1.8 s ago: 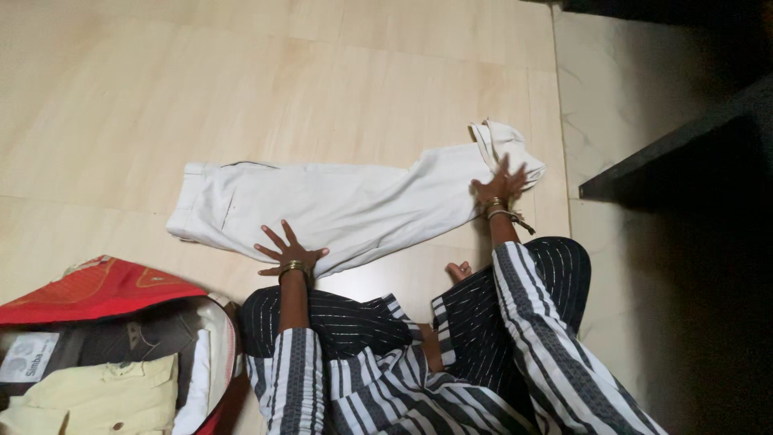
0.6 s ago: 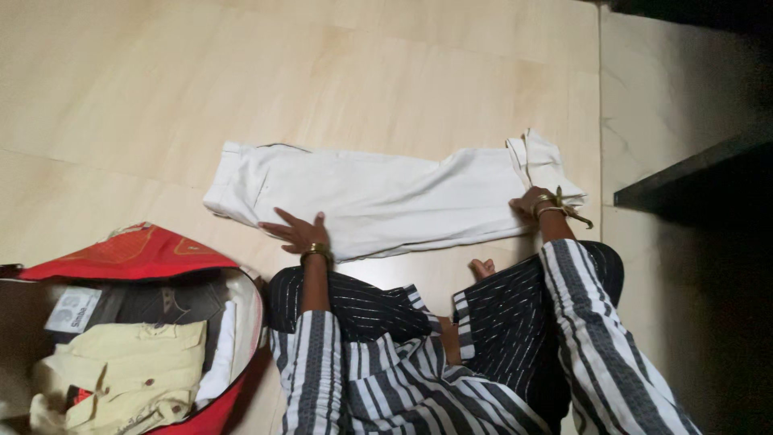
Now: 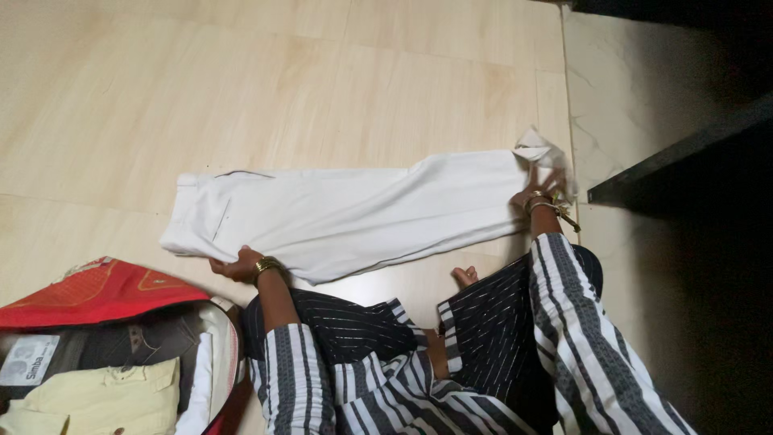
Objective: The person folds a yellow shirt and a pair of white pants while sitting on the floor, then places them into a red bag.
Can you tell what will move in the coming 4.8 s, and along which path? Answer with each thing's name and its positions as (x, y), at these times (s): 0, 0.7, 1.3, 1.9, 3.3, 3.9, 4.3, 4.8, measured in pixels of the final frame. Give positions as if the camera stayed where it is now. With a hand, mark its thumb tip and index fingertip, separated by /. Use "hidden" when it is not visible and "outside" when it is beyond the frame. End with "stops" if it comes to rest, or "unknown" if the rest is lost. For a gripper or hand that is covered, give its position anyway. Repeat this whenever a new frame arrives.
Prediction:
white pants: (360, 217) (370, 202) (368, 211) (350, 218) (363, 211) (375, 201) (334, 208) (357, 217)
left hand: (241, 253)/(209, 258) (342, 224)/(313, 199) (325, 230)/(285, 220) (349, 241)/(342, 215) (325, 242)/(296, 220) (383, 262)/(379, 230) (346, 221)/(333, 197) (351, 226)/(314, 210)
right hand: (517, 189)/(554, 163) (353, 246)/(354, 216) (491, 198)/(513, 176) (352, 262)/(348, 233) (474, 188)/(508, 178) (372, 237)/(371, 210) (369, 226)/(363, 201) (483, 171)/(495, 150)

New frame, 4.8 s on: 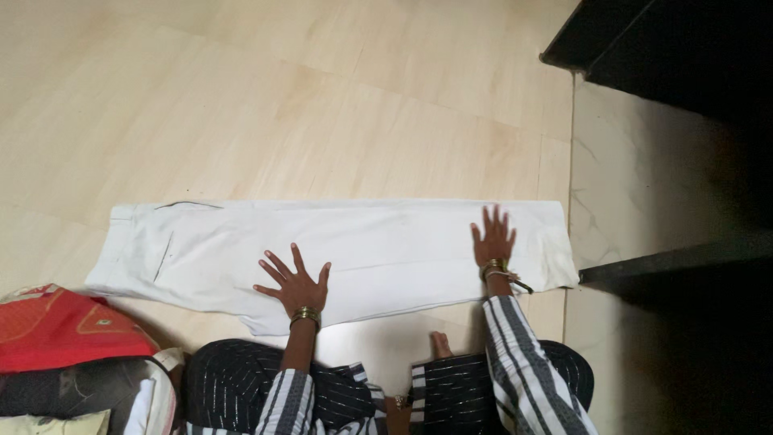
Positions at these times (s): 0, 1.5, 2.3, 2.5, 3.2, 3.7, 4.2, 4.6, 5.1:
white pants: (336, 256) (311, 261) (325, 260) (327, 255) (333, 258) (326, 266) (335, 258) (328, 258) (337, 258)
left hand: (328, 265)/(292, 244) (191, 259)/(140, 255) (304, 251)/(290, 226) (243, 243)/(229, 220) (328, 244)/(318, 221) (252, 262)/(219, 247) (335, 280)/(327, 251) (234, 259)/(201, 243) (240, 264)/(178, 249)
right hand: (471, 223)/(485, 204) (458, 240)/(483, 228) (331, 246)/(341, 218) (404, 217)/(422, 196) (383, 225)/(400, 200) (469, 243)/(497, 233) (376, 256)/(391, 229) (427, 245)/(454, 227) (346, 239)/(361, 211)

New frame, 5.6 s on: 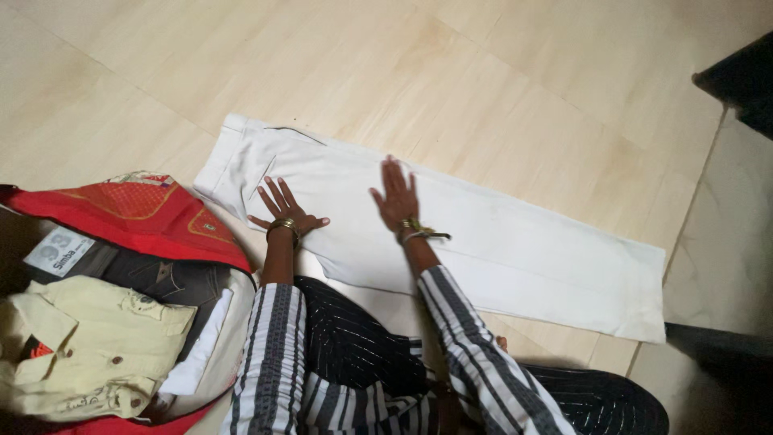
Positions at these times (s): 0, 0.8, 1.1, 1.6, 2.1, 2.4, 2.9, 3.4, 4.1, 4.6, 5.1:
white pants: (417, 232) (408, 226) (428, 229) (423, 205) (420, 191) (419, 195) (412, 192) (410, 199) (395, 192) (392, 194) (371, 190)
left hand: (330, 222)/(275, 179) (338, 243)/(276, 235) (362, 251)/(308, 242) (350, 211)/(329, 202) (374, 218)/(374, 197) (352, 218)/(358, 186) (333, 193)/(328, 194) (391, 234)/(397, 215) (386, 219)/(370, 190) (384, 221)/(368, 193) (408, 230)/(401, 202)
right hand: (370, 189)/(385, 160) (618, 280)/(650, 288) (633, 278)/(659, 284) (631, 269)/(662, 278) (575, 217)/(603, 209) (419, 227)/(433, 200) (513, 227)/(537, 209) (509, 223)/(543, 210) (587, 230)/(615, 225) (618, 235)/(674, 259) (595, 204)/(611, 203)

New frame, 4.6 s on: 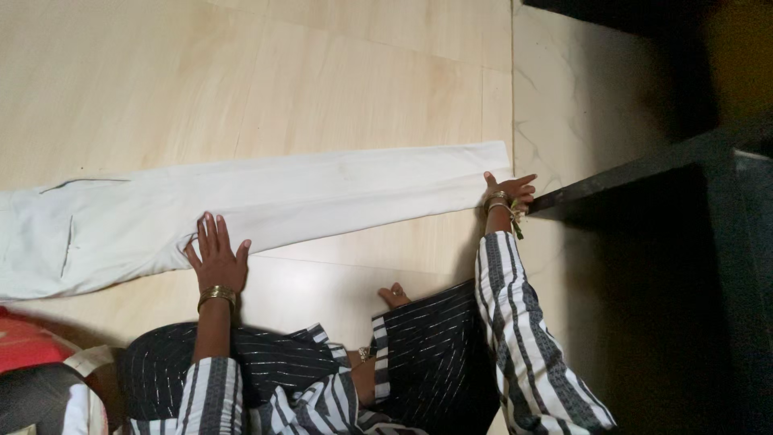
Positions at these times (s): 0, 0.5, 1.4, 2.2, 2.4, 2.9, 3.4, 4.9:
white pants: (248, 208) (228, 209) (203, 218) (201, 215) (203, 215) (200, 216) (217, 234) (233, 234)
left hand: (247, 240)/(217, 216) (270, 243)/(254, 215) (325, 199)/(310, 179) (322, 212)/(311, 185) (319, 219)/(310, 195) (318, 226)/(307, 200) (328, 253)/(317, 226) (265, 264)/(258, 249)
right hand: (485, 172)/(534, 177) (452, 151)/(466, 146) (405, 175)/(413, 163) (326, 206)/(324, 178) (330, 199)/(328, 172) (422, 181)/(438, 161) (399, 229)/(433, 216) (366, 237)/(382, 228)

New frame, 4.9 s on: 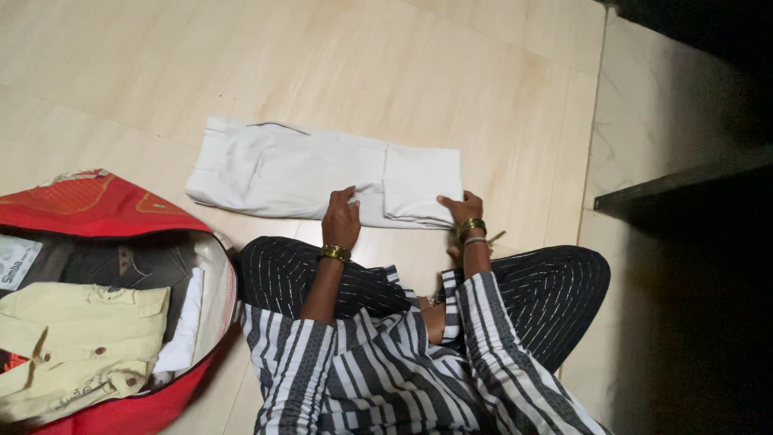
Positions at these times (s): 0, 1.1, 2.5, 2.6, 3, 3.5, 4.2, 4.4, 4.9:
white pants: (329, 174) (393, 181) (348, 168) (336, 180) (336, 179) (335, 177) (329, 214) (206, 246) outside
left hand: (356, 203)/(353, 188) (379, 205)/(375, 198) (316, 193)/(304, 181) (291, 195)/(285, 191) (330, 197)/(306, 190) (332, 203)/(302, 190) (346, 218)/(324, 192) (271, 241)/(239, 214) (57, 373)/(34, 382)
right hand: (439, 199)/(452, 195) (390, 197)/(397, 179) (339, 196)/(352, 169) (311, 216)/(313, 198) (325, 190)/(330, 164) (348, 180)/(362, 153) (366, 202)/(376, 203) (292, 201)/(309, 166) (101, 365)/(73, 286)

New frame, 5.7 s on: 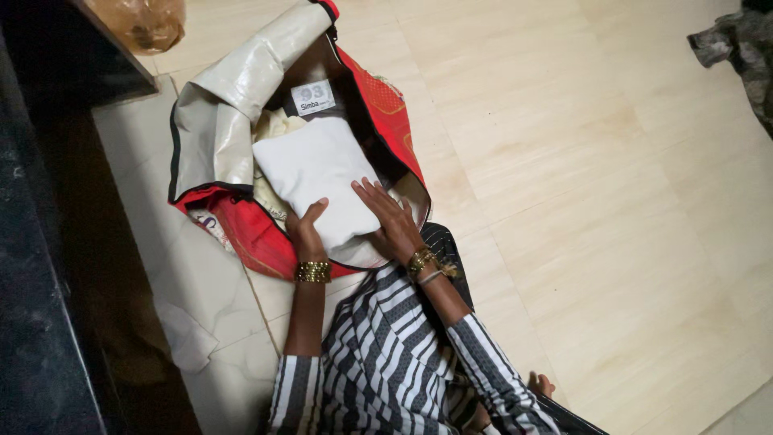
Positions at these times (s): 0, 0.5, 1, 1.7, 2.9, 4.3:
white pants: (318, 181) (619, 260) outside outside outside outside
yellow shirt: (272, 130) (272, 130) (303, 164) (437, 159) (623, 293) (572, 283)
left hand: (324, 202)/(305, 186) (473, 229)/(471, 210) (319, 220)/(308, 171) (411, 203)/(401, 170) (551, 304)/(566, 279) (519, 300)/(520, 302)
right hand: (359, 239)/(352, 183) (598, 304)/(645, 298) outside outside (583, 307)/(593, 289) (524, 310)/(527, 313)

